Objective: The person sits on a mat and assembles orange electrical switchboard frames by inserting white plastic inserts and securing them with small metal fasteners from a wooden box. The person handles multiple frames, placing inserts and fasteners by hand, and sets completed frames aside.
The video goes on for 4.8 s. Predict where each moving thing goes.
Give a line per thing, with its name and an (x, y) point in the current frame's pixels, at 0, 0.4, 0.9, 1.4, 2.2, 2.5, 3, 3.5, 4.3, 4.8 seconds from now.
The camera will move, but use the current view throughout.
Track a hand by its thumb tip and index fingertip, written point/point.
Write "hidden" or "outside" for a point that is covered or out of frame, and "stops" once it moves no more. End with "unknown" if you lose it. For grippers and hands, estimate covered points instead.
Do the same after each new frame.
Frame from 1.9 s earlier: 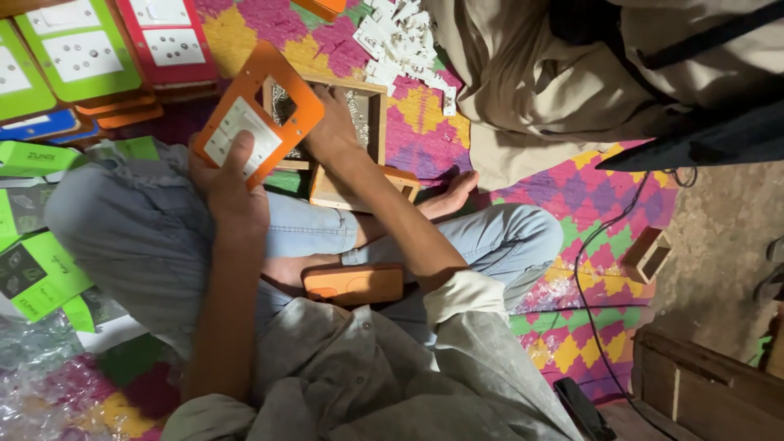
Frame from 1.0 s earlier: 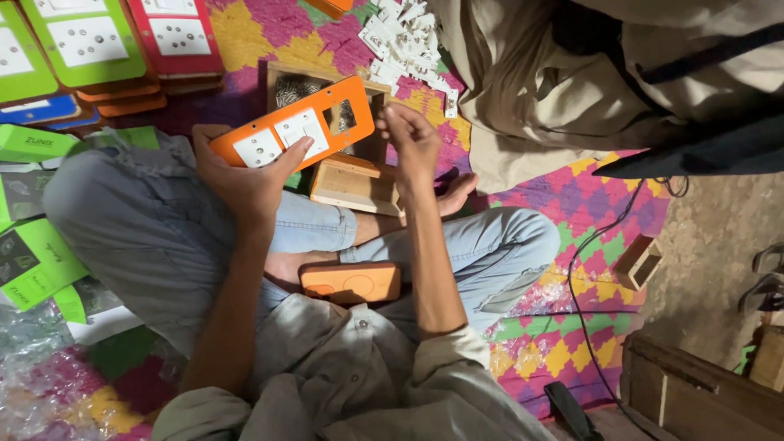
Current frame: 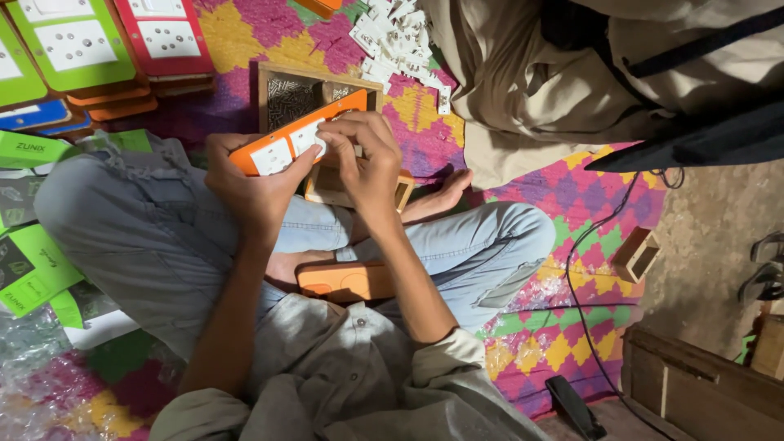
orange switchboard frame with white inserts: (300, 135) (303, 137) (305, 146) (310, 148) (314, 149) (316, 157) (320, 162) stops
left hand: (315, 144)/(255, 142) (317, 149)/(256, 143) (320, 156)/(260, 148) (322, 158)/(263, 148) (325, 158)/(269, 147) (329, 166)/(284, 155) (335, 167)/(290, 160) (332, 171)/(289, 159) (330, 170)/(296, 155) (329, 166)/(295, 154)
right hand: (327, 132)/(329, 124) (317, 135)/(354, 93) (323, 150)/(351, 96) (328, 149)/(356, 98) (330, 149)/(352, 101) (345, 157)/(339, 129) (351, 156)/(346, 135) (352, 159)/(344, 139) (333, 168)/(342, 144) (335, 168)/(341, 142)

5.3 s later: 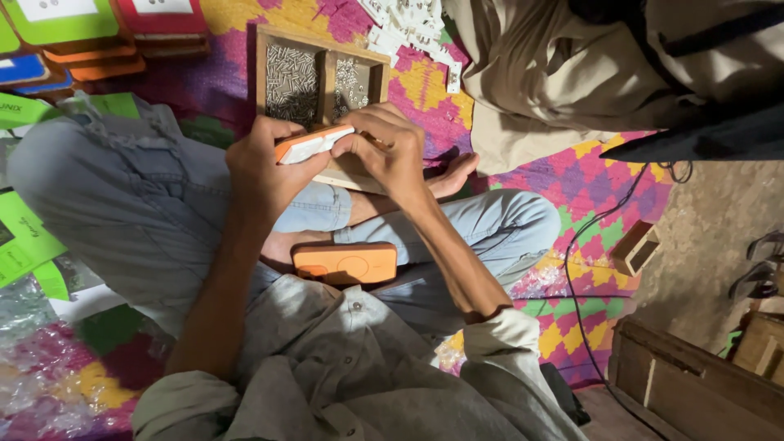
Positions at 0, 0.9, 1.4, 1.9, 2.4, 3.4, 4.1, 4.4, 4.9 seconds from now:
orange switchboard frame with white inserts: (322, 141) (329, 125) (354, 137) (292, 102) (281, 98) (291, 95) (328, 117) (337, 124) (338, 126)
left hand: (327, 149)/(292, 129) (336, 146)/(266, 83) (363, 175)/(349, 118) (240, 122)/(319, 100) (224, 107)/(308, 86) (245, 96)/(308, 79) (296, 113)/(338, 111) (303, 116)/(346, 114) (302, 118)/(349, 114)
right hand: (336, 139)/(341, 127) (386, 115)/(377, 112) (413, 99)/(392, 110) (370, 127)/(363, 111) (389, 102)/(383, 88) (356, 111)/(361, 98) (369, 126)/(365, 113) (368, 130)/(366, 118) (368, 127)/(371, 117)

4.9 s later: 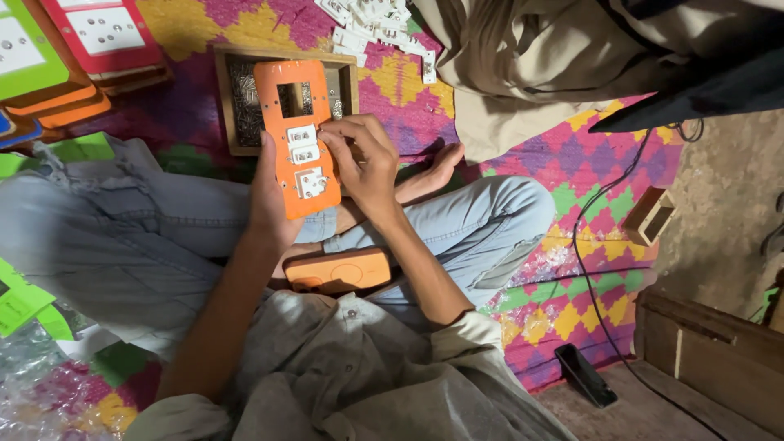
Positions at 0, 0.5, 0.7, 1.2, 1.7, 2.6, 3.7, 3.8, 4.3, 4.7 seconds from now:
orange switchboard frame with white inserts: (298, 137) (300, 137) (301, 138) (308, 141) (271, 128) (280, 129) (313, 137) (316, 134) (339, 144) (345, 154)
left hand: (258, 135)/(309, 123) (261, 136)/(312, 125) (263, 135)/(316, 126) (267, 136)/(320, 129) (228, 132)/(279, 110) (237, 133)/(295, 115) (292, 150)/(306, 126) (302, 157)/(303, 125) (335, 175)/(324, 137) (337, 178)/(334, 143)
right hand: (326, 135)/(328, 125) (325, 137)/(330, 129) (325, 138)/(332, 132) (323, 145)/(333, 139) (300, 176)/(303, 136) (306, 163)/(313, 139) (331, 138)/(334, 133) (333, 136)/(332, 132) (351, 136)/(346, 141) (379, 130)/(352, 162)

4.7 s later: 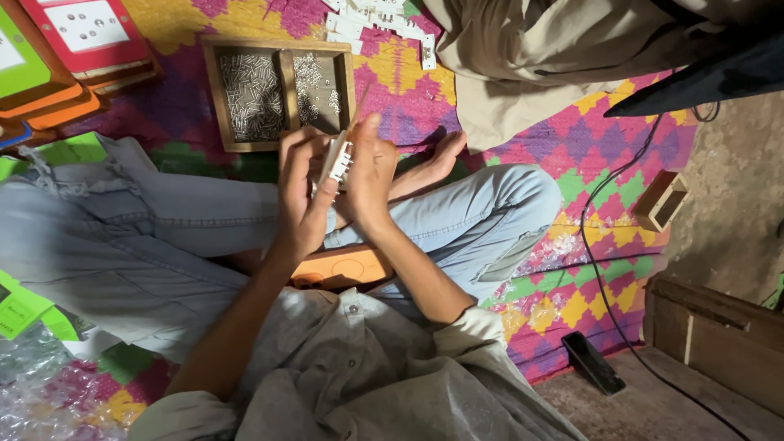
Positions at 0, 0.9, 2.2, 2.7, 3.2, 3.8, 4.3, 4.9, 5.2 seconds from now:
orange switchboard frame with white inserts: (339, 149) (301, 135) (268, 126) (269, 126) (268, 126) (267, 120) (217, 125) (134, 122) (143, 123)
left hand: (331, 176)/(327, 139) (263, 140)/(312, 123) (222, 135)/(277, 106) (219, 134)/(279, 106) (218, 132)/(282, 109) (273, 135)/(249, 107) (231, 131)/(206, 117) (154, 124)/(112, 111) (165, 123)/(128, 111)
right hand: (374, 123)/(348, 157) (332, 128)/(340, 119) (307, 164)/(309, 127) (304, 163)/(309, 124) (302, 166)/(315, 132) (306, 158)/(304, 118) (338, 104)/(336, 92) (265, 93)/(247, 84) (272, 93)/(262, 90)

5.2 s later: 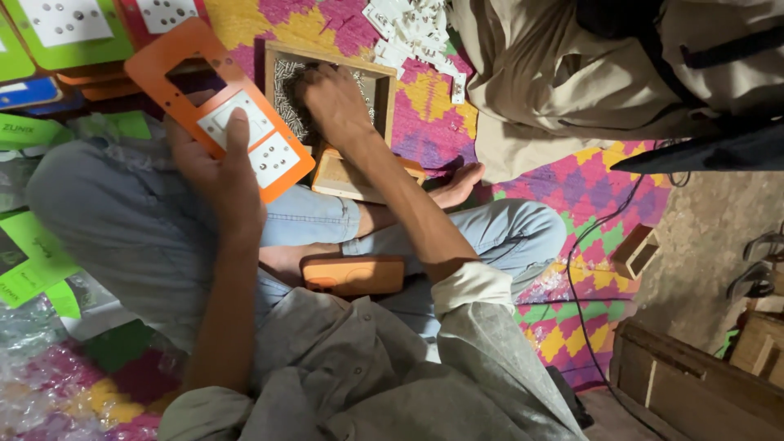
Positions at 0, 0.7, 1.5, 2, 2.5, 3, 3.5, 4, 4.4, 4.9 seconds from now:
orange switchboard frame with white inserts: (220, 113) (247, 115) (255, 116) (264, 118) (297, 127) (302, 130) (307, 134) (309, 135) (295, 126) (370, 138)
left hand: (240, 116)/(209, 100) (266, 119)/(240, 105) (273, 122)/(248, 107) (282, 124)/(258, 105) (317, 136)/(294, 116) (321, 138)/(300, 118) (325, 141)/(307, 122) (324, 140)/(306, 120) (313, 133)/(288, 106) (387, 209)/(382, 135)
right hand: (319, 103)/(309, 98) (315, 95)/(308, 86) (311, 91)/(308, 77) (326, 84)/(327, 75) (336, 134)/(334, 124) (332, 142)/(335, 133) (337, 142)/(349, 124) (335, 136)/(336, 120) (352, 148)/(336, 144) (420, 144)/(412, 142)

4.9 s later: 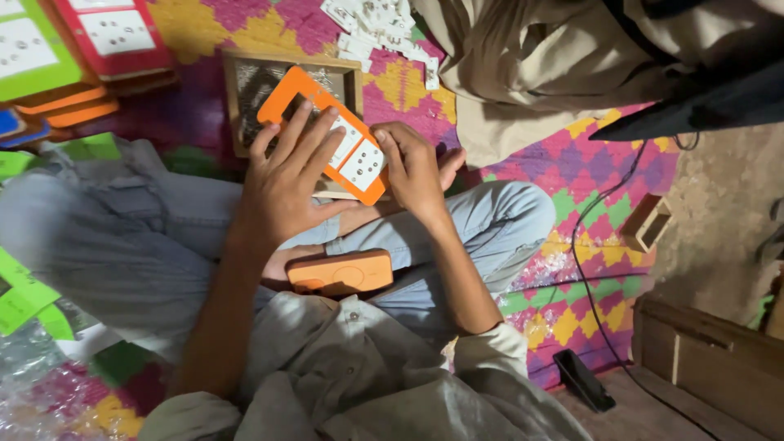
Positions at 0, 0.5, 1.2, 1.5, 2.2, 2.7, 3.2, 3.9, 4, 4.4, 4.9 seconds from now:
orange switchboard frame with white inserts: (327, 135) (358, 180) (180, 91) (207, 93) (243, 106) (270, 114) (277, 119) stops
left hand: (355, 205)/(335, 130) (362, 220)/(355, 160) (155, 141)/(209, 99) (167, 131)/(236, 95) (199, 120)/(272, 99) (229, 130)/(286, 106) (236, 131)/(287, 104) (237, 132)/(289, 105) (237, 133)/(289, 106) (237, 133)/(285, 105) (242, 133)/(292, 106)
right hand: (381, 135)/(375, 134) (396, 150)/(395, 154) (333, 116)/(326, 106) (334, 116)/(326, 114) (331, 116)/(332, 104) (315, 139)/(310, 125) (312, 140)/(309, 127) (314, 139)/(312, 125) (315, 139)/(312, 125) stops

